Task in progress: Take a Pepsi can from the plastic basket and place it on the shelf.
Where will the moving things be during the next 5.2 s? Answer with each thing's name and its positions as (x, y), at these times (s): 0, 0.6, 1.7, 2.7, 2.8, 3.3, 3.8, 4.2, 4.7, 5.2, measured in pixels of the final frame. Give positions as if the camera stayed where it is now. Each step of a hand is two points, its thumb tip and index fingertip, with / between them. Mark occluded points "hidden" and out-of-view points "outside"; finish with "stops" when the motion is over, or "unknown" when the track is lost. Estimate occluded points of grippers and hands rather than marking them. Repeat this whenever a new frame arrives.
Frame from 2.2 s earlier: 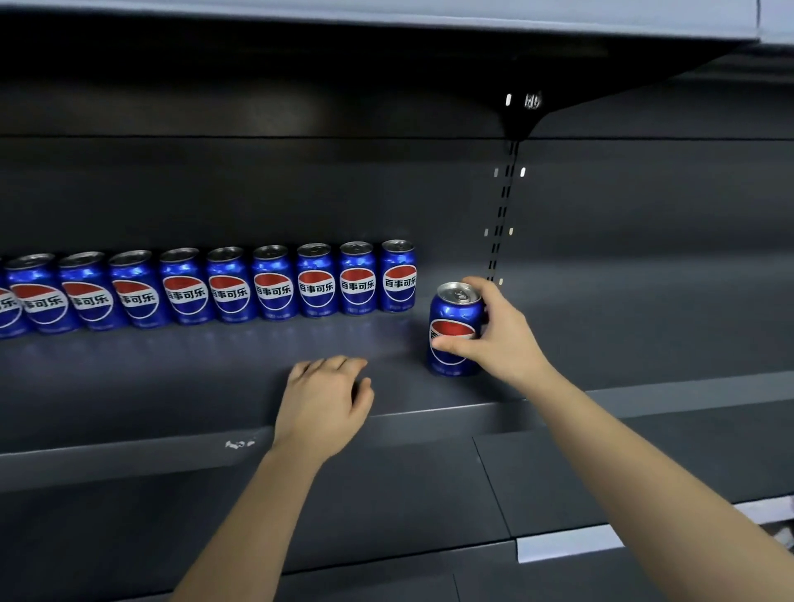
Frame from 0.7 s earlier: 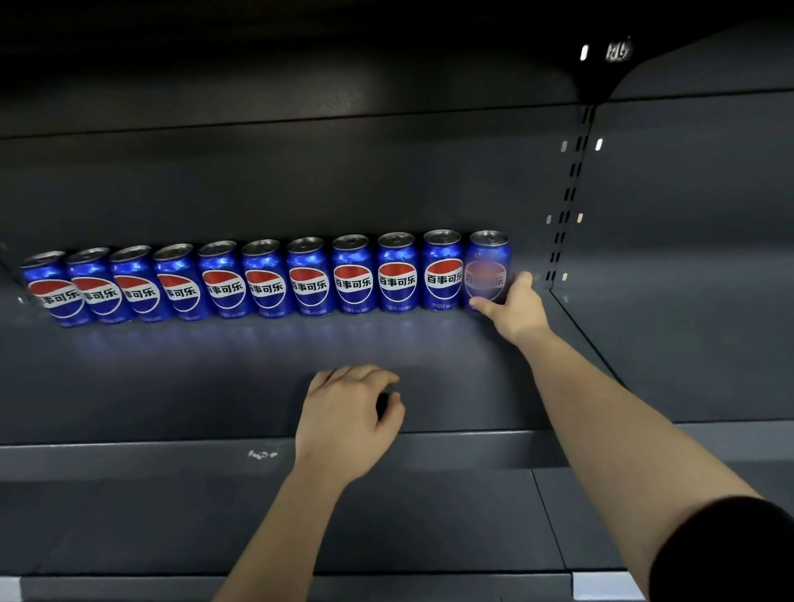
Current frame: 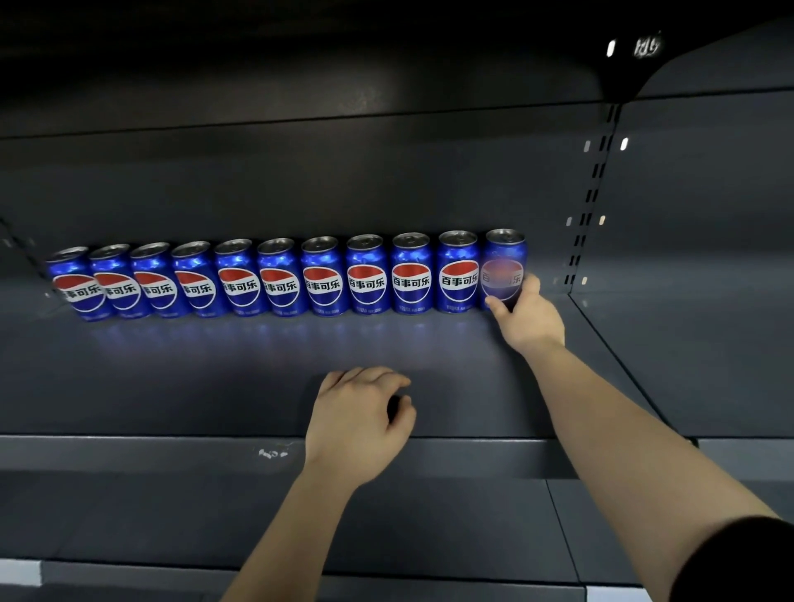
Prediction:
left hand: (404, 398)/(407, 390) (399, 399)/(407, 381) outside/(94, 599) outside outside outside outside outside stops
right hand: (493, 298)/(523, 286) (482, 310)/(517, 303) outside/(203, 568) outside outside outside outside outside outside outside

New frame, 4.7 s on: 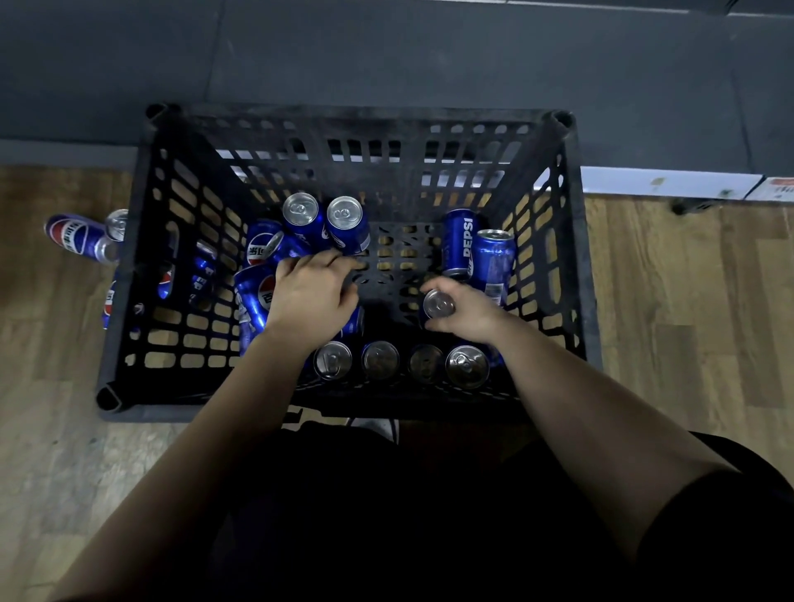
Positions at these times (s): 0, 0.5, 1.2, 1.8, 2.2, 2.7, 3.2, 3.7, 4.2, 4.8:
blue Pepsi can: (437, 307) (439, 298) (467, 200) hidden hidden hidden hidden hidden hidden hidden
left hand: (351, 283)/(352, 260) (352, 282)/(354, 259) (369, 191)/(375, 165) unknown
right hand: (423, 328)/(419, 293) (424, 322)/(435, 278) (441, 218)/(461, 175) unknown

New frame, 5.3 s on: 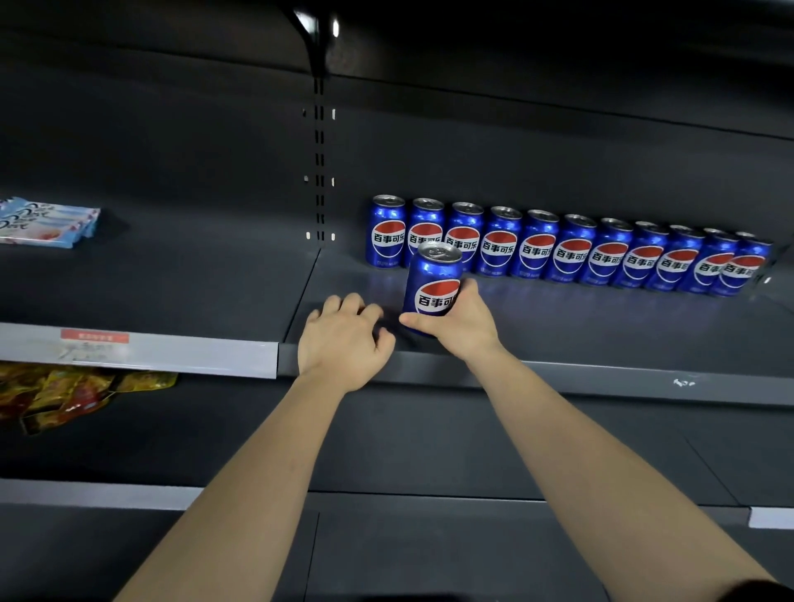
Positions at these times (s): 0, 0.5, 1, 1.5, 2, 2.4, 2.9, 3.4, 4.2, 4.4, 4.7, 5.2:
blue Pepsi can: (433, 287) (409, 261) (394, 245) (393, 245) stops
left hand: (383, 326)/(376, 312) (384, 324)/(377, 311) (385, 325)/(376, 313) (382, 326)/(371, 319) (382, 325)/(369, 321) (480, 417)/(463, 373) outside/(473, 574) outside outside outside outside outside
right hand: (400, 318)/(445, 289) (379, 289)/(424, 265) (368, 271)/(412, 253) (374, 276)/(416, 254) (456, 298)/(478, 285) (550, 384)/(546, 370) (587, 586)/(580, 560) outside outside outside outside outside

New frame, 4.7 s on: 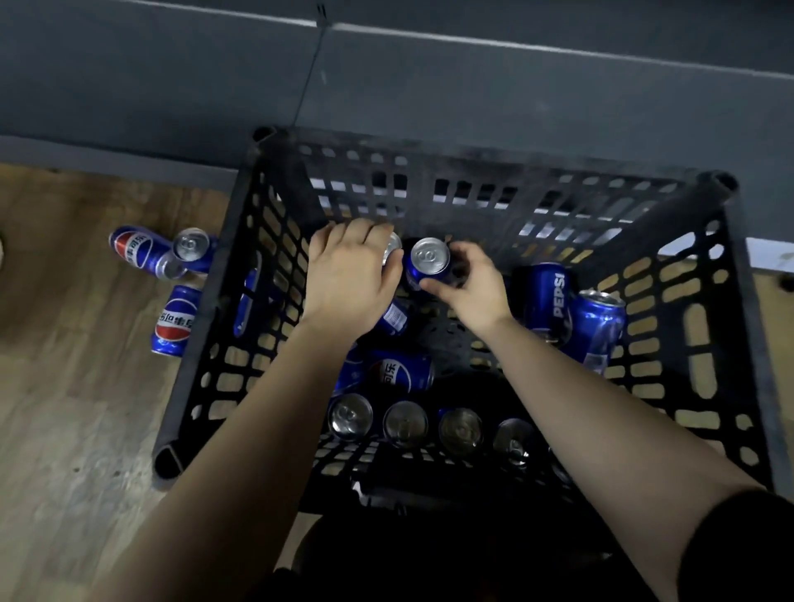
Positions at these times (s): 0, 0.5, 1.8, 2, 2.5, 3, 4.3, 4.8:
right hand: (419, 287)/(447, 251) (399, 287)/(441, 246) unknown

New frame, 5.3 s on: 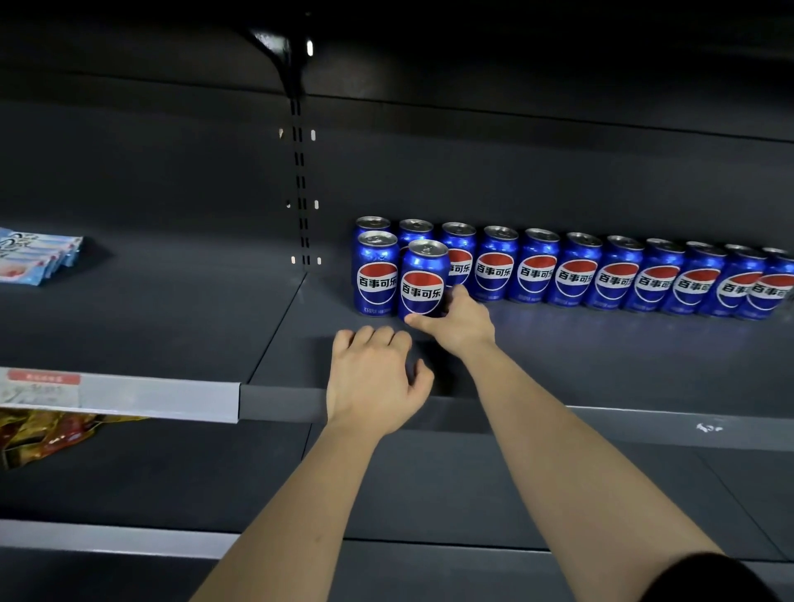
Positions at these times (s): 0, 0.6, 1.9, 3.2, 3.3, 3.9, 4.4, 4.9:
left hand: (421, 359)/(403, 357) (420, 358)/(404, 354) (445, 554)/(433, 505) outside outside outside stops
right hand: (404, 318)/(442, 299) (402, 316)/(441, 294) (529, 505)/(522, 472) outside outside outside outside outside

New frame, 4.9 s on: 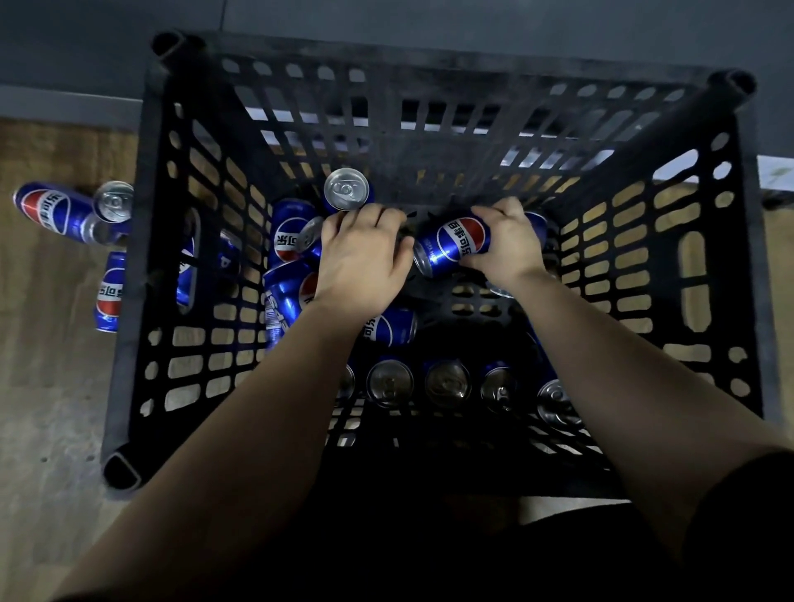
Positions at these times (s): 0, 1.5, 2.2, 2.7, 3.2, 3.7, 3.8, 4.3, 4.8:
blue Pepsi can: (452, 242) (607, 48) hidden hidden hidden hidden hidden hidden hidden
left hand: (405, 235)/(398, 217) outside unknown
right hand: (462, 262)/(477, 210) (559, 175)/(617, 51) unknown

